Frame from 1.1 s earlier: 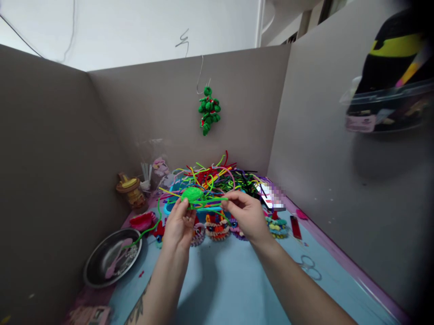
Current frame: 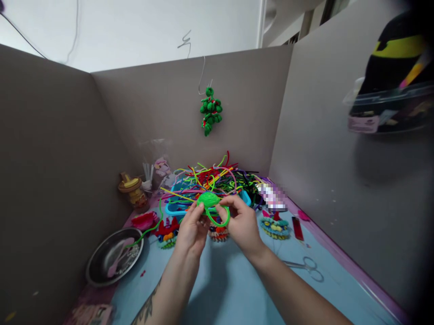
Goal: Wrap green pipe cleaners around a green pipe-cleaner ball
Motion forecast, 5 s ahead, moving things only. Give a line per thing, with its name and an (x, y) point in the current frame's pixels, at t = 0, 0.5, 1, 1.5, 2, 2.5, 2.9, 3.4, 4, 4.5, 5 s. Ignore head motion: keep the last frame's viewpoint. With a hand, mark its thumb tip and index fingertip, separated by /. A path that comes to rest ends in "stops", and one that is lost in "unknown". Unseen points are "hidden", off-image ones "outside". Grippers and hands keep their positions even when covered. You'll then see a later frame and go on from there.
left hand: (203, 205)/(201, 201) (204, 206)/(205, 201) (201, 205)/(203, 201) (205, 206)/(206, 202) (207, 206)/(209, 200) (201, 204)/(202, 198) (204, 206)/(206, 198) (204, 204)/(205, 195) (199, 202)/(193, 197) stops
right hand: (218, 208)/(218, 207) (217, 209)/(217, 210) (219, 206)/(220, 208) (217, 209)/(216, 212) (217, 211)/(220, 216) (221, 215)/(210, 213) (225, 214)/(216, 219) (224, 211)/(222, 214) (223, 212)/(218, 211) (214, 216)/(214, 210) (219, 206)/(216, 205)

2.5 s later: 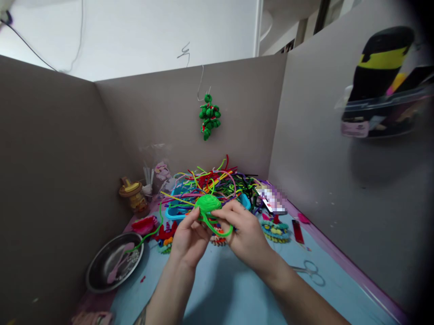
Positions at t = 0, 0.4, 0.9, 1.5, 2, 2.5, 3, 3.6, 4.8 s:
green pipe-cleaner ball: (208, 204) (210, 204) (213, 203) (204, 203) (206, 205) (203, 205) (205, 204) (216, 209) (200, 202)
left hand: (201, 208)/(202, 202) (204, 210)/(205, 202) (204, 208)/(205, 199) (199, 206)/(193, 201) (203, 207)/(194, 201) (207, 210)/(192, 202) (206, 207)/(191, 201) (217, 213)/(207, 201) (203, 204)/(190, 192)
right hand: (220, 219)/(209, 216) (224, 218)/(216, 223) (223, 214)/(221, 217) (222, 216)/(217, 215) (214, 219)/(214, 214) (219, 210)/(215, 208) (218, 211)/(213, 210) (222, 205)/(218, 198) (207, 277)/(190, 277)

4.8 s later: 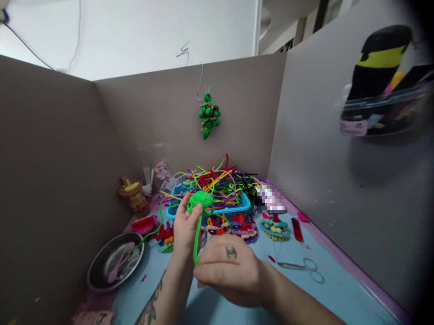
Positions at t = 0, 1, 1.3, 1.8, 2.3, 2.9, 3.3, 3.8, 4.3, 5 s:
green pipe-cleaner ball: (200, 201) (207, 203) (204, 201) (201, 201) (207, 205) (207, 202) (209, 199) (207, 203) (203, 202) (203, 200)
left hand: (203, 204)/(190, 192) (209, 208)/(201, 197) (207, 207)/(198, 196) (204, 205)/(193, 194) (206, 206)/(197, 197) (207, 206)/(196, 197) (207, 208)/(198, 197) (205, 206)/(197, 199) stops
right hand: (208, 275)/(191, 275) (216, 211)/(212, 214) (214, 212)/(208, 211) (212, 214)/(208, 218) (215, 211)/(212, 212) (214, 209)/(212, 213) (214, 207)/(217, 206) (211, 210)/(213, 212) (212, 206)/(212, 212) (214, 210)/(214, 208)

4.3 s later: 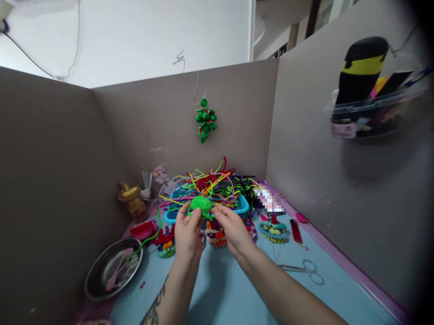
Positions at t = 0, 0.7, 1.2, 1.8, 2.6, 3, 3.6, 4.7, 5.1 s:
green pipe-cleaner ball: (201, 206) (201, 203) (206, 206) (205, 207) (204, 204) (204, 204) (203, 203) (216, 213) (216, 210)
left hand: (202, 208)/(191, 203) (202, 208)/(192, 202) (206, 210)/(198, 204) (206, 211)/(192, 203) (211, 213)/(209, 214) (209, 212)/(207, 213) (204, 210)/(204, 207) (219, 226)/(215, 213) (217, 218)/(205, 203)
right hand: (211, 210)/(211, 215) (212, 213)/(212, 212) (213, 210)/(213, 213) (214, 209)/(213, 214) (213, 210)/(210, 214) (213, 213)/(211, 218) (220, 210)/(216, 216) (217, 216)/(214, 200) (218, 209)/(216, 199)

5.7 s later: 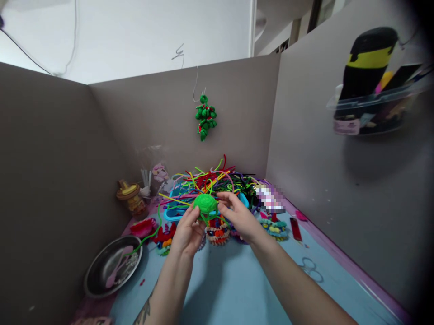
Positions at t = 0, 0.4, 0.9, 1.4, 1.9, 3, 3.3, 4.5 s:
left hand: (201, 206)/(197, 203) (203, 207)/(198, 204) (212, 212)/(202, 205) (216, 214)/(209, 210) (210, 211)/(210, 213) (210, 214)/(209, 218) (210, 212)/(209, 215) (204, 211)/(207, 210)
right hand: (217, 204)/(218, 197) (208, 216)/(206, 215) (209, 213)/(209, 212) (218, 204)/(216, 207) (218, 202)/(217, 204) (221, 202)/(220, 204) (220, 202)/(218, 203) (216, 203)/(218, 200)

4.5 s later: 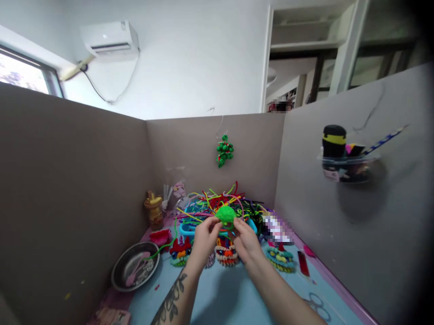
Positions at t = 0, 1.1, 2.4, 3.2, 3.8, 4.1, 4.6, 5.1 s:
green pipe-cleaner ball: (226, 215) (235, 248) (235, 250) (233, 255) stops
left hand: (222, 224)/(223, 223) (233, 261)/(231, 262) (233, 259)/(234, 262) (234, 262)/(235, 266) (230, 258)/(229, 266) (234, 265)/(230, 263) (228, 264)/(230, 266) (225, 258)/(221, 248)
right hand: (232, 218)/(232, 217) (241, 251)/(243, 254) (243, 251)/(243, 251) (241, 255)/(239, 254) (243, 254)/(242, 255) (241, 255)/(241, 257) (238, 257)/(237, 258) (240, 256)/(240, 254)

